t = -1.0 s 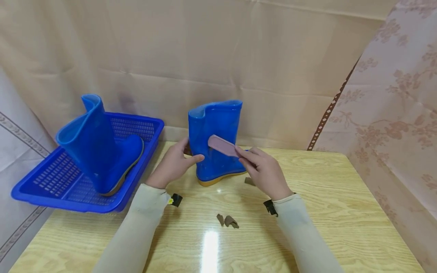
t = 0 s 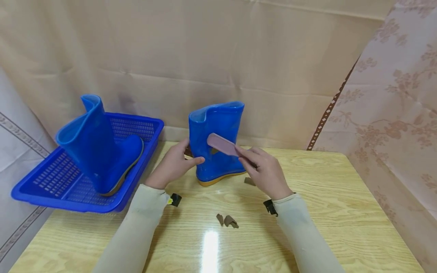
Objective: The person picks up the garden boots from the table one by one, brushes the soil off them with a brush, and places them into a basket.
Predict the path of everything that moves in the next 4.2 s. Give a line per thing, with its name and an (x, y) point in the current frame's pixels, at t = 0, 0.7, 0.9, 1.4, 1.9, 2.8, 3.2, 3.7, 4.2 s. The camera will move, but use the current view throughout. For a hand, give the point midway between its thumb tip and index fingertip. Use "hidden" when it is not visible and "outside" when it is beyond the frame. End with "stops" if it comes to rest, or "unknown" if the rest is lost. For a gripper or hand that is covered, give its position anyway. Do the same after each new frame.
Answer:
blue rubber boot with yellow sole: (216, 147) (210, 143) (208, 142) (215, 146) stops
pink brush: (227, 147) (231, 151) (232, 154) (229, 150) (230, 151) (228, 155) (230, 163) (238, 164) (231, 153)
brown clump of soil: (214, 150) (216, 139) (215, 142) hidden hidden (214, 161) (224, 199) stops
left hand: (203, 149) (195, 144) (194, 143) (201, 147) (200, 147) (202, 148) (199, 146) (198, 146) (203, 148)
right hand: (238, 155) (241, 157) (241, 158) (238, 156) (238, 156) (237, 159) (238, 165) (248, 168) (242, 160)

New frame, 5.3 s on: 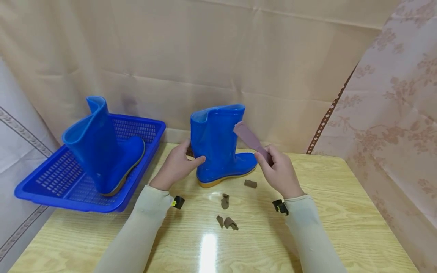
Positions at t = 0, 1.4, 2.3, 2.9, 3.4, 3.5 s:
blue rubber boot with yellow sole: (218, 149) (218, 149) (219, 147) (212, 140) (177, 119) hidden
pink brush: (251, 140) (271, 139) (274, 150) (278, 150) (282, 150) hidden
left hand: (203, 149) (205, 151) (202, 148) (190, 140) (157, 123) unknown
right hand: (259, 158) (274, 157) (279, 166) (282, 166) (285, 165) unknown

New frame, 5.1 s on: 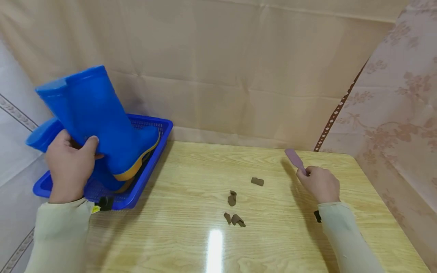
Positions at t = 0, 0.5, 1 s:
blue rubber boot with yellow sole: (101, 125) (123, 136) hidden
left hand: (91, 132) (114, 144) unknown

